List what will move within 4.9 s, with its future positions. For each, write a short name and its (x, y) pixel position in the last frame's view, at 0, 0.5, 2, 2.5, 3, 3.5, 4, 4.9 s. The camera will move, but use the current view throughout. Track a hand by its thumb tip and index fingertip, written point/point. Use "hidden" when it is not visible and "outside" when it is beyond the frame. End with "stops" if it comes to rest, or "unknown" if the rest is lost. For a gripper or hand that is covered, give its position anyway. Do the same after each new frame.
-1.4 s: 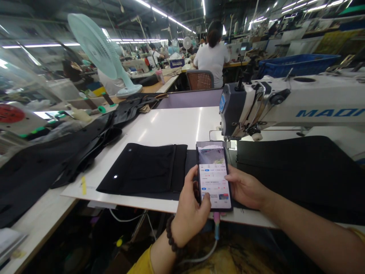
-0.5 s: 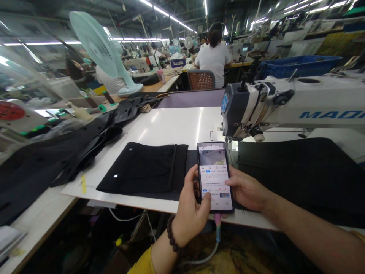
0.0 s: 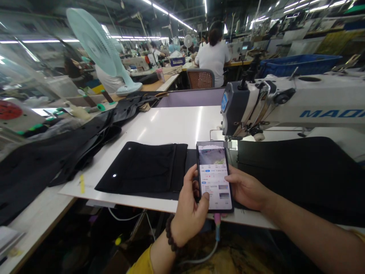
right hand: (224, 179)/(211, 165) (223, 173)/(212, 164) stops

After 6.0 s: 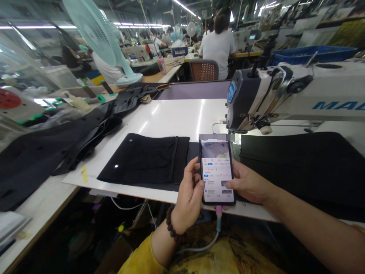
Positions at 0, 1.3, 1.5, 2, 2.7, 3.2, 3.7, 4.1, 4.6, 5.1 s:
right hand: (226, 187)/(213, 161) (226, 165)/(215, 158) stops

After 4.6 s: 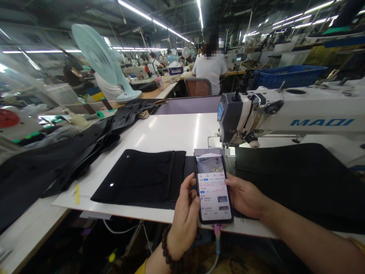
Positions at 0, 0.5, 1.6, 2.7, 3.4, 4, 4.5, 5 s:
left hand: (197, 194)/(193, 176) (196, 194)/(192, 176) (196, 195)/(192, 177) (196, 195)/(193, 176) (197, 196)/(192, 176) (198, 198)/(193, 177) (200, 199)/(193, 177) (202, 201)/(194, 177)

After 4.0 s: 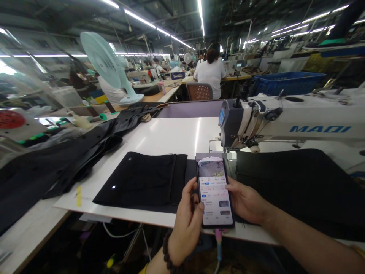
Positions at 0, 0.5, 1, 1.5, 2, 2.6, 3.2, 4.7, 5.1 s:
left hand: (199, 201)/(194, 181) (201, 203)/(195, 180) (204, 205)/(196, 181) (206, 209)/(199, 180) (206, 203)/(197, 179) (205, 201)/(197, 180) (205, 204)/(197, 179) (203, 201)/(198, 179) (205, 208)/(198, 179)

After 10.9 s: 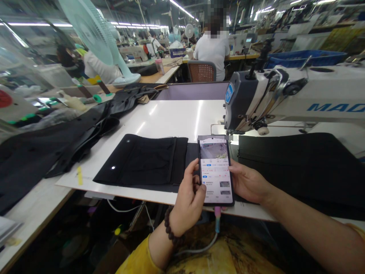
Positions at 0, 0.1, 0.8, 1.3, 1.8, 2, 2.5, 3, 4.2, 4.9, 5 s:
left hand: (203, 183)/(198, 160) (203, 186)/(199, 161) (204, 186)/(199, 161) (203, 181)/(197, 161) (205, 183)/(197, 160) (206, 183)/(197, 161) (211, 192)/(200, 162) (218, 179)/(211, 150) (207, 202)/(214, 193) (210, 197)/(211, 176) (213, 196)/(213, 174)

